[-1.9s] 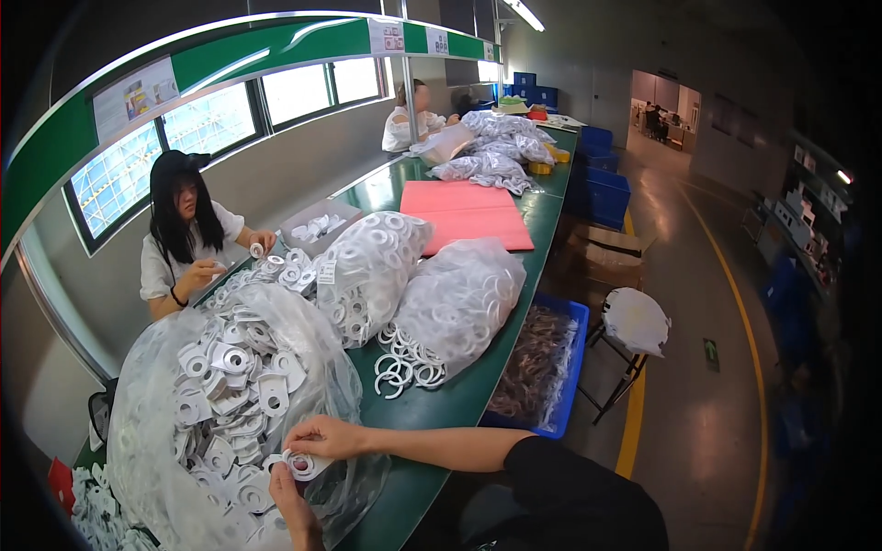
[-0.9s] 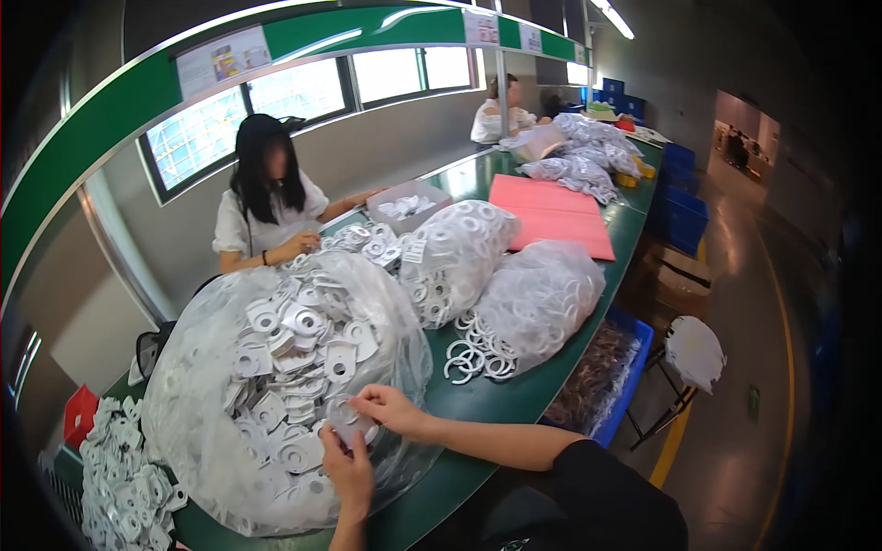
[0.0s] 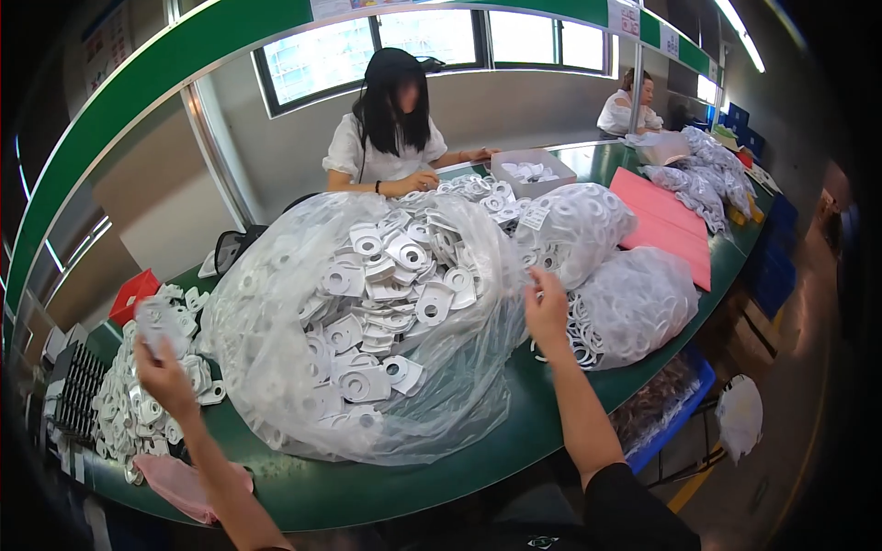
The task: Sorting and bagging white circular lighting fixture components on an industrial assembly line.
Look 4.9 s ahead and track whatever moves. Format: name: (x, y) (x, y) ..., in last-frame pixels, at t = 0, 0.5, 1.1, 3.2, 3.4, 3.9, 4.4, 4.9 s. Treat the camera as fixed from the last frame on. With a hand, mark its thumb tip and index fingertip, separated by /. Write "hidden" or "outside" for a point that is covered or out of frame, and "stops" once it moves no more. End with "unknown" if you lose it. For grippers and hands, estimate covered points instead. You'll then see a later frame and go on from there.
white plastic plate with round hole: (362, 384) (362, 384) (377, 383) (444, 387) (447, 385) (442, 384) (449, 397) (454, 401)
thin white split ring: hidden hidden hidden (520, 336) (447, 365) (439, 368) (453, 386) (454, 391)
white round ring insert: hidden hidden hidden (440, 376) (444, 375) (441, 374) (455, 390) (456, 397)
left hand: (165, 337)/(147, 330) (304, 369)/(283, 334) (387, 403)/(373, 370) (444, 394)/(444, 370) (453, 397)/(447, 366) (442, 389)/(443, 363) (457, 400)/(452, 373) (444, 384)/(439, 387)
right hand: (526, 291)/(531, 273) (538, 263)/(549, 242) (524, 288)/(535, 262) (529, 325)/(527, 323) (463, 356)/(462, 359) (450, 362)/(454, 365) (453, 371)/(453, 372) (454, 377)/(455, 379)

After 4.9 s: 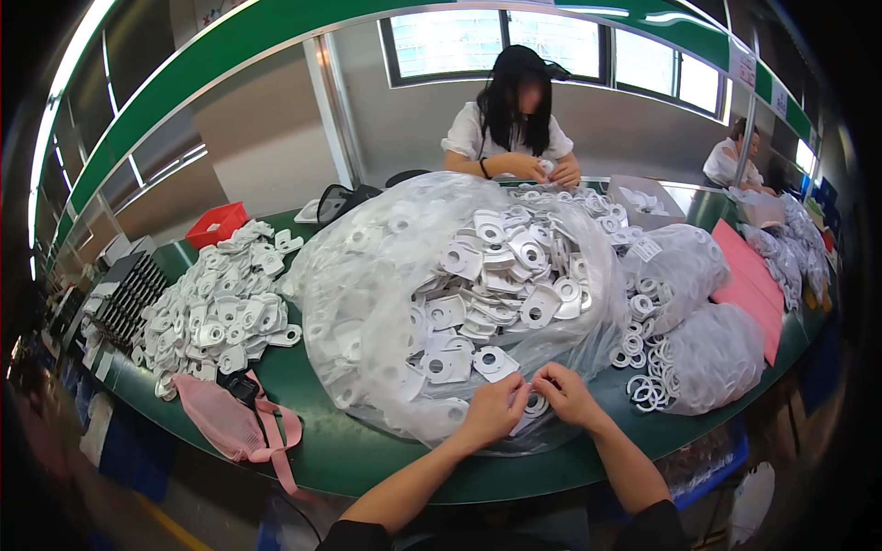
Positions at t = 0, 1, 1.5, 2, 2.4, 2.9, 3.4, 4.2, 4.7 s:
white plastic plate with round hole: (531, 406) (541, 403) (538, 401) (537, 378) (522, 371) hidden hidden hidden hidden
white plastic plate with round hole: hidden hidden hidden (445, 366) (445, 366) (445, 366) (449, 360) (504, 387) (501, 385)
white round ring insert: (533, 402) (537, 399) (532, 396) (542, 368) (529, 361) hidden hidden hidden hidden
white round ring insert: hidden hidden hidden hidden hidden hidden hidden (550, 352) (500, 373)
left hand: (527, 387)/(521, 389) (530, 383)/(523, 392) (527, 382)/(524, 387) (533, 397)/(526, 368) (512, 383)/(509, 358) (229, 255)/(181, 242) (455, 383)/(461, 354) (489, 366)/(515, 370) (489, 364)/(511, 372)
right hand: (538, 383)/(537, 384) (544, 382)/(543, 385) (541, 380)/(543, 384) (550, 360)/(553, 373) (547, 364)/(538, 360) (552, 365)/(548, 355) (615, 333)/(618, 321) (558, 369)/(567, 353) (619, 369)/(627, 368)

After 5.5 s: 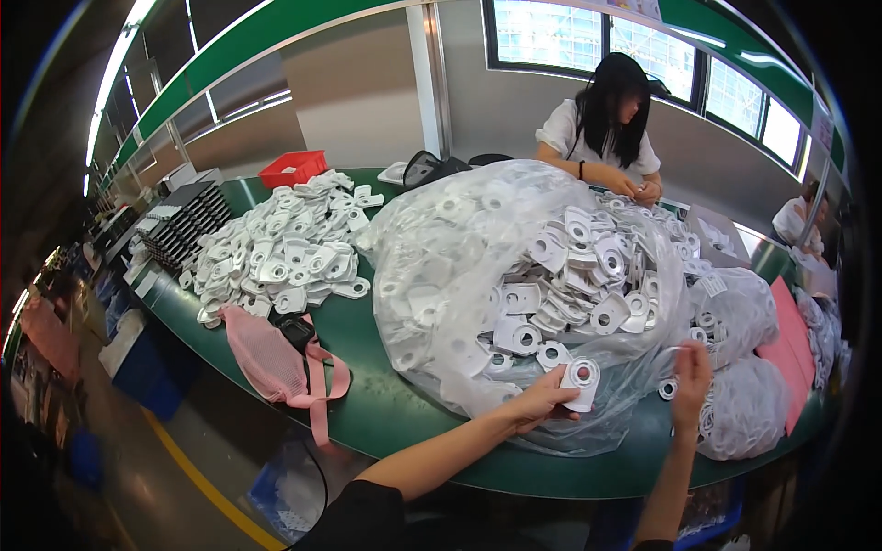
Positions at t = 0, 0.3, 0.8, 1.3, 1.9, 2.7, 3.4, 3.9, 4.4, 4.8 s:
white plastic plate with round hole: (580, 384) (579, 386) (577, 392) (576, 391) (566, 394) (576, 387) (580, 390) (575, 380) (577, 370) (526, 304)
thin white split ring: (670, 361) (584, 364) (583, 377) (582, 376) hidden hidden hidden hidden hidden hidden
left hand: (580, 389)/(588, 371) (579, 397)/(585, 374) (572, 404)/(584, 379) (571, 401)/(583, 376) (569, 392)/(575, 380) (575, 371)/(570, 373) (575, 375)/(570, 382) (572, 363)/(565, 359) (575, 381)/(574, 346) (520, 307)/(516, 291)
right hand: (684, 352)/(677, 353) (589, 348)/(585, 348) (588, 361)/(586, 359) (586, 361)/(586, 359) (584, 362)/(585, 360) (591, 362)/(588, 368) (588, 372)/(585, 373) (583, 365)/(580, 371) (580, 365)/(585, 360) (609, 344)/(591, 346)

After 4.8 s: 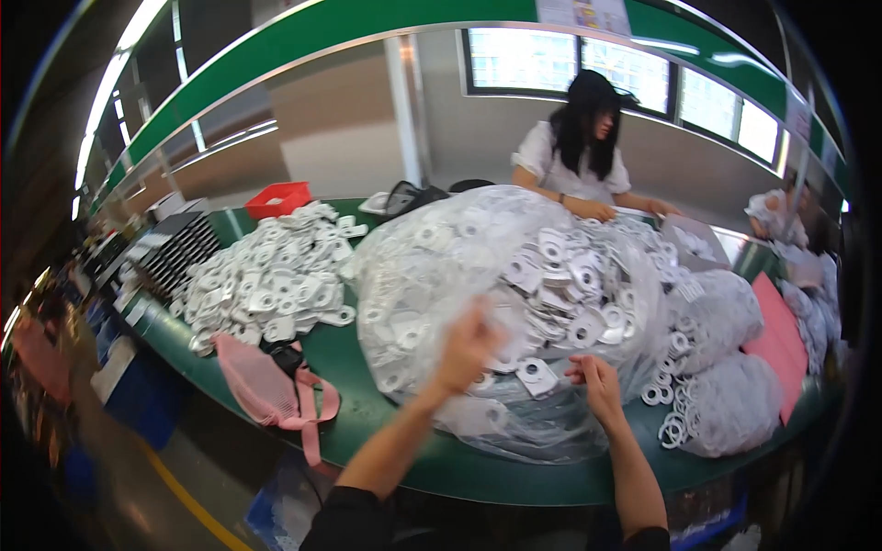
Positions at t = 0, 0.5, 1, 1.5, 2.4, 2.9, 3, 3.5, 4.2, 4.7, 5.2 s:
white plastic plate with round hole: hidden hidden (485, 351) (567, 423) (560, 410) (564, 416) (564, 415) (567, 419) (562, 420) (560, 436) (581, 406)
thin white split ring: hidden hidden hidden hidden (648, 406) (576, 403) (578, 401) (577, 403) (569, 407) (568, 422) hidden
white round ring insert: hidden hidden (650, 395) (582, 408) (563, 400) (570, 407) (571, 406) (573, 410) (571, 413) (567, 427) (576, 398)
left hand: (496, 329)/(491, 314) (417, 268)/(397, 240) (498, 373)/(501, 347) (559, 396)/(578, 407) (559, 416)/(570, 400) (554, 425)/(575, 405) (553, 422)/(575, 405) (559, 419)/(580, 407) (568, 425)/(576, 412) (564, 411)/(557, 415) (570, 400)/(575, 403)
right hand: (587, 358)/(571, 362) (592, 357)/(585, 354) (654, 391)/(658, 386) (587, 424)/(594, 410) (656, 414)/(660, 413) (600, 422)/(593, 412) (603, 422)/(595, 412) (602, 427)/(590, 416) (585, 400)/(583, 387) (573, 408)/(577, 408) (588, 388)/(583, 389)

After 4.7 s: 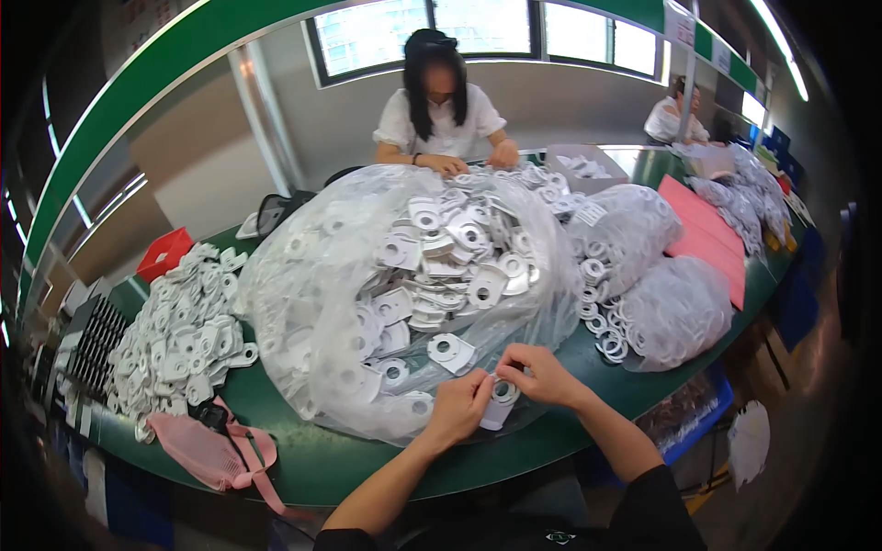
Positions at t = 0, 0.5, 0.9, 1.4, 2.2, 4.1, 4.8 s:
white plastic plate with round hole: (499, 404) (511, 366) (509, 386) (502, 348) (328, 271) hidden hidden
white plastic plate with round hole: (449, 353) (449, 353) (449, 353) (449, 353) (449, 353) (488, 375) (486, 369)
white round ring insert: (503, 393) (502, 360) (505, 385) (503, 338) hidden hidden hidden
left hand: (492, 379)/(488, 384) (495, 366)/(503, 366) (498, 372)/(492, 382) (501, 367)/(488, 350) (318, 301)/(318, 289) (474, 367)/(495, 358) (483, 369)/(491, 356)
right hand: (502, 372)/(507, 370) (512, 346)/(507, 348) (510, 365)/(509, 367) (521, 334)/(520, 343) (527, 341)/(516, 337) (500, 383)/(499, 370) (620, 324)/(626, 326)

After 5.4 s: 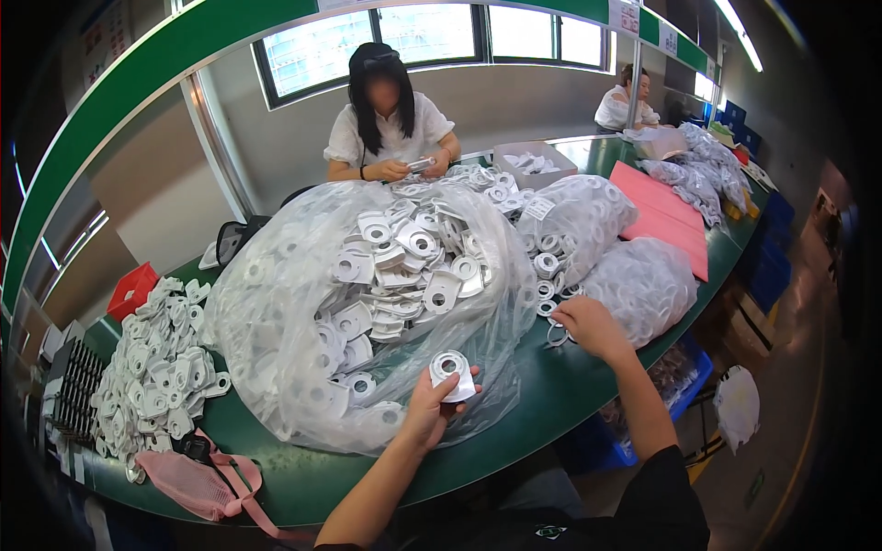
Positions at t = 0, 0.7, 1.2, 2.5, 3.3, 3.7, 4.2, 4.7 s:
white plastic plate with round hole: (452, 376) (434, 377) (459, 377) (465, 396) (463, 384) (456, 375) (460, 364) (163, 294)
thin white split ring: (557, 332) (471, 379) (461, 361) (465, 380) (460, 372) hidden hidden hidden
white round ring insert: (448, 365) (431, 367) (458, 366) (468, 386) (463, 381) (447, 365) (458, 352) hidden
left hand: (457, 373)/(456, 361) (458, 381)/(443, 368) (462, 394)/(458, 358) (455, 377)/(455, 381) (452, 375)/(453, 382) (445, 368)/(445, 365) (456, 377)/(442, 348) (168, 306)/(154, 306)
right hand: (555, 318)/(559, 313) (469, 373)/(476, 356) (471, 352)/(471, 349) (464, 370)/(471, 369) (467, 367)/(461, 364) (464, 360)/(459, 361) (461, 361)/(458, 350) (491, 334)/(481, 335)

